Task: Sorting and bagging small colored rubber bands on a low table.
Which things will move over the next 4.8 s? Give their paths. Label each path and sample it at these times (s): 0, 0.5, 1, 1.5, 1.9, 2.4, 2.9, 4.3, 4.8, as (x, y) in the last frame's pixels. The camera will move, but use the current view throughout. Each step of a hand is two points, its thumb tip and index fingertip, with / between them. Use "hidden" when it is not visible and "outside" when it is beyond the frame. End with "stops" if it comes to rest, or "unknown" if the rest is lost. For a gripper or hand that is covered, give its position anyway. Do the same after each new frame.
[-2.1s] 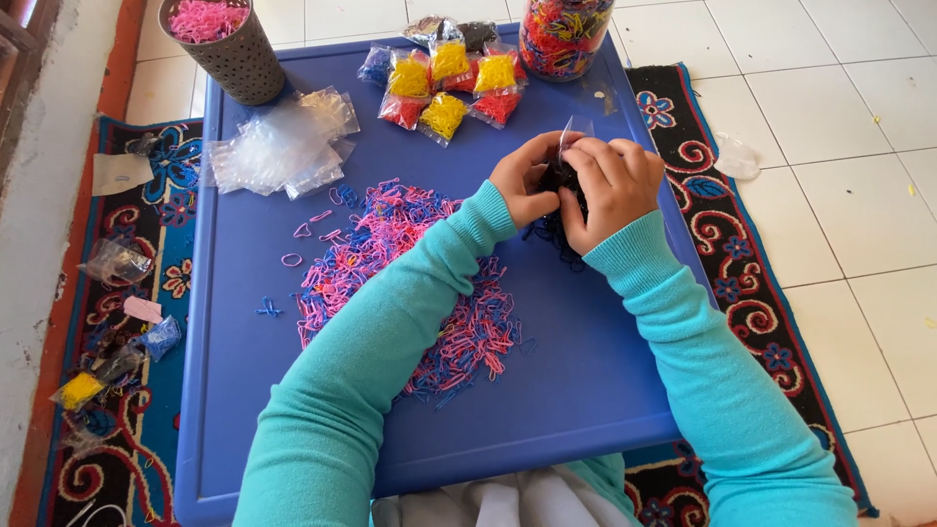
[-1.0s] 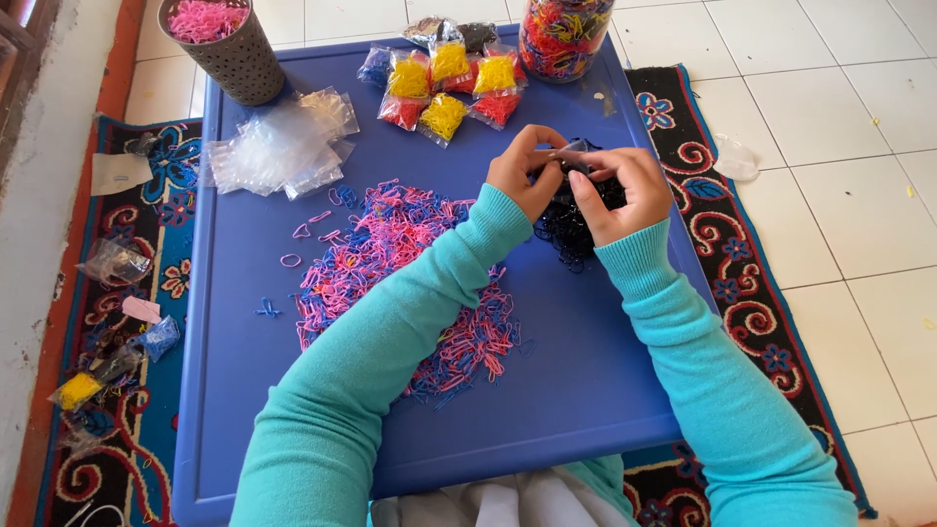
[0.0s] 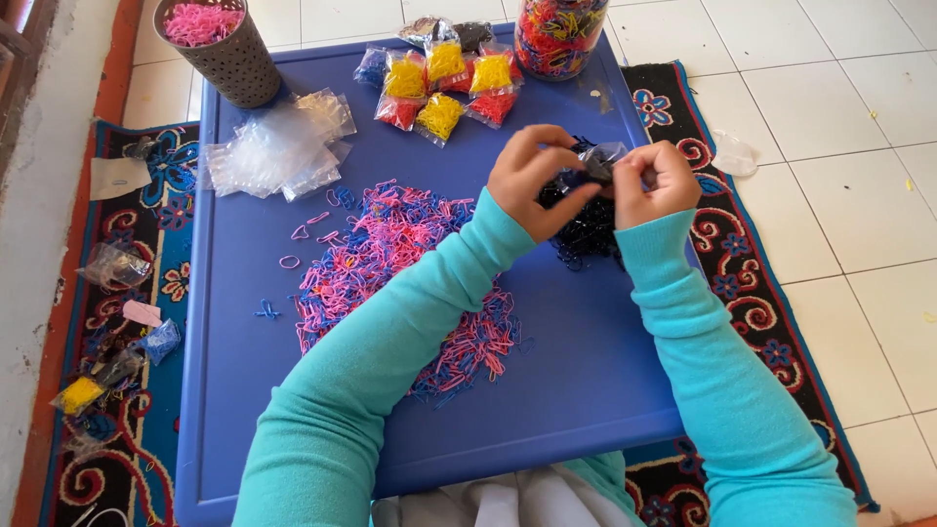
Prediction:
small clear plastic bag: (597, 165) (584, 150) (580, 166) (575, 193) (583, 210) (578, 216) (583, 171) (494, 75) (457, 99)
left hand: (595, 185)/(578, 168) (569, 158)/(569, 124) (565, 150)/(577, 145) (572, 158)/(573, 137) (572, 167)/(568, 192) (581, 197)/(551, 197) (585, 191)/(577, 162) (476, 91)/(466, 70) (335, 110)/(334, 90)
right hand: (623, 163)/(625, 179) (600, 153)/(597, 131) (591, 160)/(585, 143) (585, 175)/(585, 181) (599, 173)/(609, 161) (595, 181)/(591, 173) (602, 166)/(627, 141) (515, 111)/(530, 84) (480, 111)/(476, 98)

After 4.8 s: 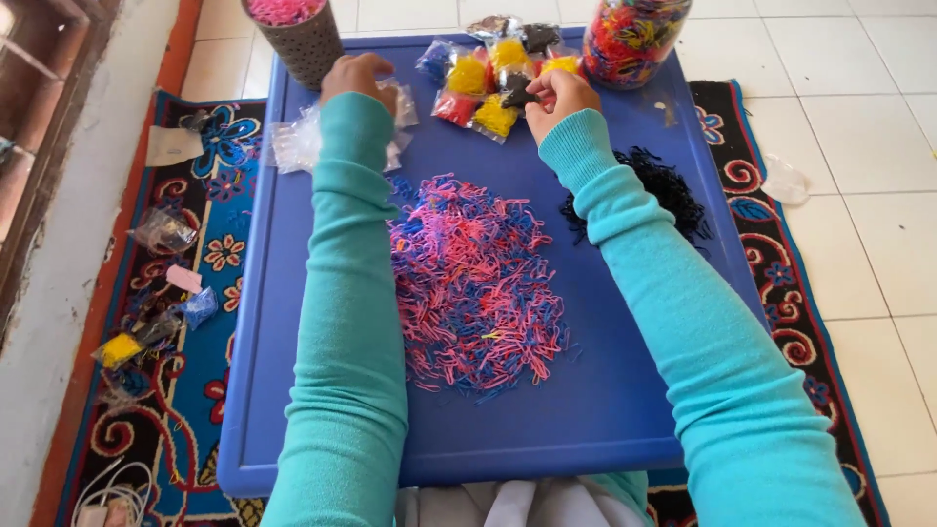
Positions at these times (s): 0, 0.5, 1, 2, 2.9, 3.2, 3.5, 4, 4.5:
small clear plastic bag: hidden hidden (371, 94) (622, 135) (634, 196) (623, 215) (625, 191) (630, 198) (587, 121)
left hand: (388, 94)/(389, 73) (371, 127)/(350, 101) (339, 78)/(341, 97) (592, 193)/(607, 86) (646, 198)/(614, 178) (644, 213)/(617, 169) (643, 196)/(613, 147) (611, 228)/(620, 195) (584, 163)/(577, 127)
right hand: (534, 107)/(532, 94) (395, 123)/(379, 103) (389, 101)/(375, 72) (651, 133)/(674, 98) (677, 183)/(684, 174) (658, 200)/(650, 210) (645, 212)/(629, 195) (634, 219)/(630, 215) (622, 249)/(640, 172)

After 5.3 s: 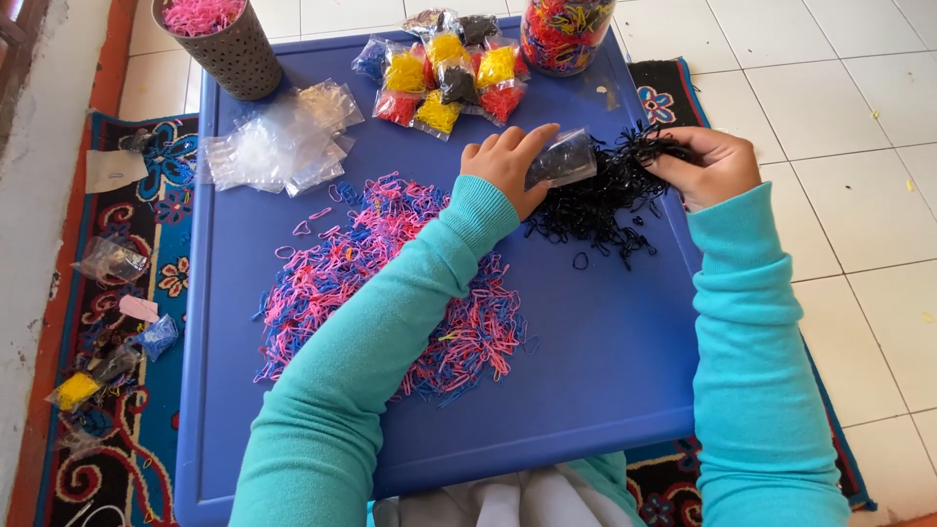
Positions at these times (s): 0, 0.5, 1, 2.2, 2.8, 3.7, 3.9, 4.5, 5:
small clear plastic bag: (561, 158) (571, 177) (574, 176) (570, 177) (570, 174) (573, 173) (566, 153) (538, 141) (570, 166)
bunch of black rubber bands: (644, 151) (630, 163) (621, 159) (604, 165) hidden hidden hidden hidden hidden
bunch of black rubber bands: hidden hidden hidden hidden hidden hidden hidden (594, 191) (626, 160)
left hand: (544, 186)/(553, 122) (559, 198)/(575, 141) (568, 199)/(578, 148) (573, 201)/(579, 153) (575, 194)/(576, 154) (582, 195)/(578, 154) (585, 180)/(574, 137) (562, 150)/(539, 112) (569, 187)/(562, 144)
right hand: (648, 163)/(655, 136) (626, 173)/(624, 152) (616, 172)/(621, 137) (639, 181)/(619, 145) (605, 190)/(594, 161) (608, 155)/(609, 156) (624, 150)/(617, 141) (596, 199)/(585, 184) (631, 176)/(633, 149)

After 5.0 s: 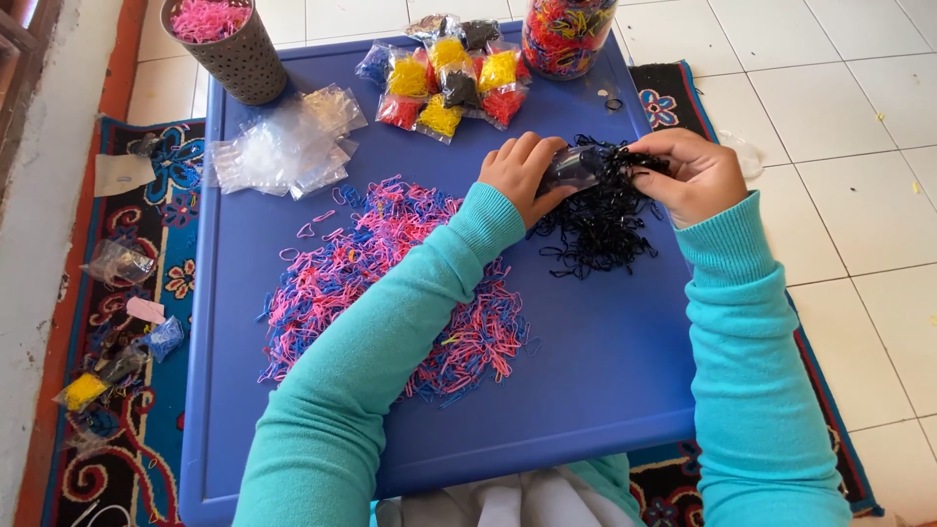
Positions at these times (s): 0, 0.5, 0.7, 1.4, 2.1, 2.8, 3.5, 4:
small clear plastic bag: (571, 168) (577, 177) (573, 177) (574, 169) (550, 144) (578, 173) (572, 165) (579, 174)
bunch of black rubber bands: hidden hidden hidden hidden (591, 211) (627, 146) (617, 146) (613, 158)
left hand: (570, 189)/(562, 147) (576, 197)/(568, 157) (576, 200)/(570, 159) (583, 192)/(573, 152) (575, 184)/(558, 122) (547, 190)/(568, 148) (552, 191)/(558, 145) (556, 199)/(568, 156)
right hand: (632, 178)/(633, 152) (624, 179)/(629, 152) (611, 178)/(611, 158) (611, 141)/(605, 133) (585, 227)/(579, 207) (623, 147)/(626, 136) (622, 145)/(623, 135) (615, 154)/(611, 152)

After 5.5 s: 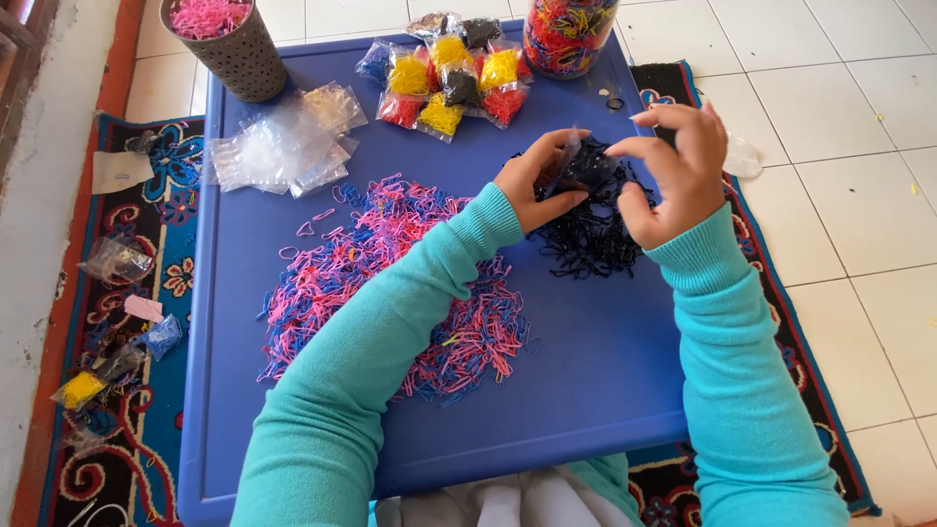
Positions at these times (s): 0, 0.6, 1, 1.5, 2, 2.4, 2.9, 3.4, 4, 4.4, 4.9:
small clear plastic bag: (580, 167) (590, 170) (585, 187) (576, 183) (589, 171) (572, 149) (567, 155) (571, 179) (574, 167) (567, 183) (585, 177)
left hand: (586, 194)/(585, 126) (582, 220)/(592, 167) (582, 225)/(596, 185) (583, 205)/(596, 178) (591, 210)/(594, 162) (577, 184)/(575, 129) (556, 179)/(574, 130) (566, 163)/(586, 137) (550, 163)/(576, 141) (547, 165)/(567, 145) (567, 156)/(556, 146)
right hand: (629, 182)/(613, 154) (597, 173)/(624, 177) (575, 207)/(584, 200) (575, 198)/(577, 184) (614, 163)/(617, 143) (574, 174)/(571, 141) (538, 204)/(556, 163) (546, 205)/(563, 158) (602, 165)/(629, 129) (577, 172)/(581, 173) (626, 168)/(629, 162)

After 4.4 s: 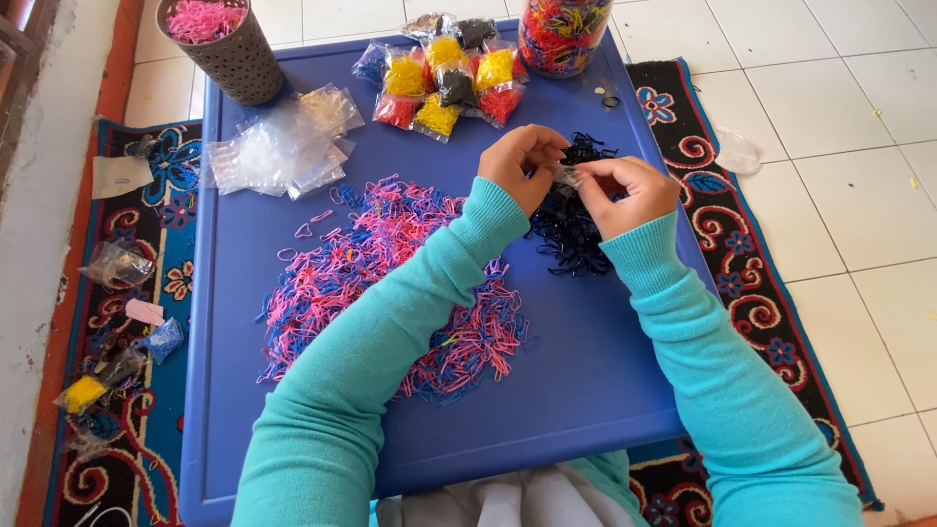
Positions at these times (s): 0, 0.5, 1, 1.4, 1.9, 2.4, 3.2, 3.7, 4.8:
small clear plastic bag: (564, 181) (581, 176) (583, 150) (569, 182) (570, 209) (568, 232) (578, 177) (576, 155) (473, 38)
left hand: (544, 164)/(564, 145) (563, 155)/(552, 145) (572, 157)/(582, 136) (561, 166)/(581, 156) (586, 172)/(585, 162) (581, 181)/(553, 207) (575, 207)/(577, 165) (570, 179)/(573, 148) (428, 57)/(457, 44)
right hand: (573, 171)/(578, 172) (622, 167)/(625, 160) (626, 153)/(654, 129) (587, 167)/(587, 152) (593, 167)/(598, 176) (596, 195)/(601, 215) (599, 164)/(608, 142) (580, 172)/(590, 164) (478, 93)/(480, 55)

